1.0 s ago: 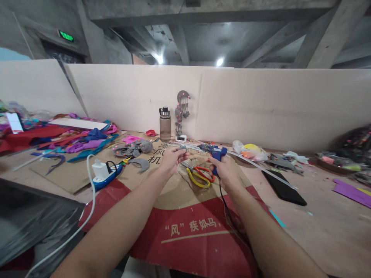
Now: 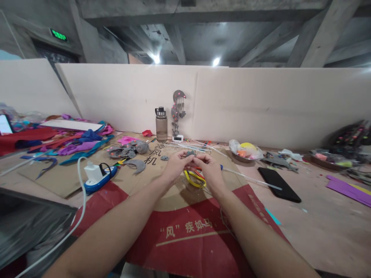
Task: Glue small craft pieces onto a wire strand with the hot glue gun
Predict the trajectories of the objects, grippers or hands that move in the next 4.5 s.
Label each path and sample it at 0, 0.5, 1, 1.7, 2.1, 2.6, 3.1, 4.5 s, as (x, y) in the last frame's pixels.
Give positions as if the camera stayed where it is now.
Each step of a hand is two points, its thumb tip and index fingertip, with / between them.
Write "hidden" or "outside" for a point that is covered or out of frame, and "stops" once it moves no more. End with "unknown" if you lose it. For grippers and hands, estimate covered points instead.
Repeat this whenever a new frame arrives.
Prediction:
left hand: (196, 157)/(193, 157) (189, 152)/(187, 153) (189, 152)/(186, 154) (197, 160)/(194, 161) (196, 160)/(194, 160) (194, 159)/(194, 158) (196, 159)/(193, 159) (198, 163)/(197, 163)
right hand: (193, 158)/(195, 159) (208, 151)/(212, 154) (208, 151)/(209, 153) (200, 158)/(197, 160) (200, 159)/(197, 161) (202, 158)/(199, 160) (203, 156)/(197, 155) (199, 158)/(199, 160)

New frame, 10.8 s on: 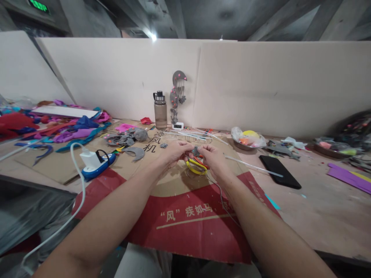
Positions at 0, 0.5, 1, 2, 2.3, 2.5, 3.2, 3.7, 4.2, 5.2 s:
blue hot glue gun: hidden hidden hidden (212, 154) (216, 141) (217, 136) (204, 137) stops
small gray craft piece on a strand: (195, 151) (195, 148) (195, 148) (176, 126) (181, 130) (181, 132) stops
left hand: (195, 148)/(195, 152) (195, 146)/(194, 149) (197, 146)/(194, 147) (174, 123)/(172, 126) (180, 129)/(179, 130) (181, 131)/(180, 132) (181, 133)/(180, 133) (183, 134)/(180, 135) stops
right hand: (197, 147)/(200, 151) (198, 149)/(199, 148) (198, 149)/(198, 149) (211, 159)/(220, 161) (210, 148)/(211, 145) (209, 147)/(212, 141) (198, 146)/(198, 145) unknown

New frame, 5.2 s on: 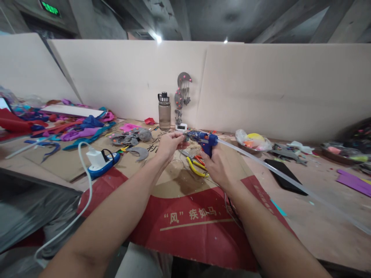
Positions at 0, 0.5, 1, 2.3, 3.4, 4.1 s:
blue hot glue gun: (206, 141) (218, 142) hidden (221, 157) stops
small gray craft piece on a strand: (187, 136) (187, 136) (194, 140) (196, 141) (191, 143) (190, 143)
left hand: (189, 135)/(185, 136) (187, 137)/(185, 137) (193, 142)/(192, 142) (197, 142)/(196, 142) (189, 142)/(189, 142) (191, 140)/(188, 142)
right hand: (201, 150)/(202, 148) (212, 148)/(212, 149) unknown

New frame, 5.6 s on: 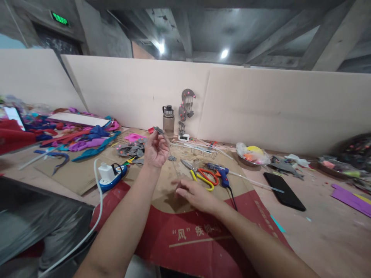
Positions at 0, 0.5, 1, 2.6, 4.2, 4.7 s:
blue hot glue gun: (221, 172) (221, 172) (221, 172) (221, 172) (220, 170) (223, 144)
small gray craft piece on a strand: (159, 130) (160, 131) (161, 131) (196, 151) (187, 147) (187, 148)
left hand: (155, 130)/(157, 129) (157, 132)/(159, 132) (156, 131)/(158, 128) (194, 151)/(193, 151) (186, 146)/(184, 146) (186, 147)/(184, 147)
right hand: (178, 191)/(171, 189) (200, 174)/(199, 171) (200, 171)/(197, 168) (198, 158)/(198, 159) (221, 179)/(221, 180) (216, 157)/(218, 150)

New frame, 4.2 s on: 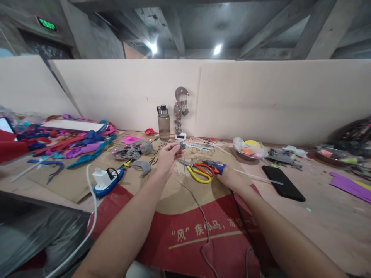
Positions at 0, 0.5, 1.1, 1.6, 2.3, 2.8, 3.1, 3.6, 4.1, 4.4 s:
blue hot glue gun: (218, 167) (217, 140) (204, 155) (203, 155) (203, 155) (204, 154) (213, 154) (216, 165) (220, 168) (220, 168)
small gray craft piece on a strand: (183, 146) (182, 146) (183, 148) (184, 150) (184, 150) (182, 148) (183, 147) (186, 148) (188, 150) (191, 154)
left hand: (181, 145)/(179, 146) (181, 146)/(179, 146) (183, 147)/(180, 148) (183, 148)/(182, 149) (183, 148)/(181, 150) (182, 147)/(179, 148) (183, 147)/(181, 148) (184, 148)/(184, 149) (184, 150)/(186, 151) (189, 152)/(188, 154)
right hand: (220, 175)/(220, 176) (211, 154)/(213, 146) (201, 163)/(199, 161) (201, 164)/(199, 159) (201, 164)/(199, 158) (201, 163)/(201, 160) (210, 159)/(211, 162) (217, 165)/(221, 166) (188, 154)/(194, 150) (196, 151)/(195, 153)

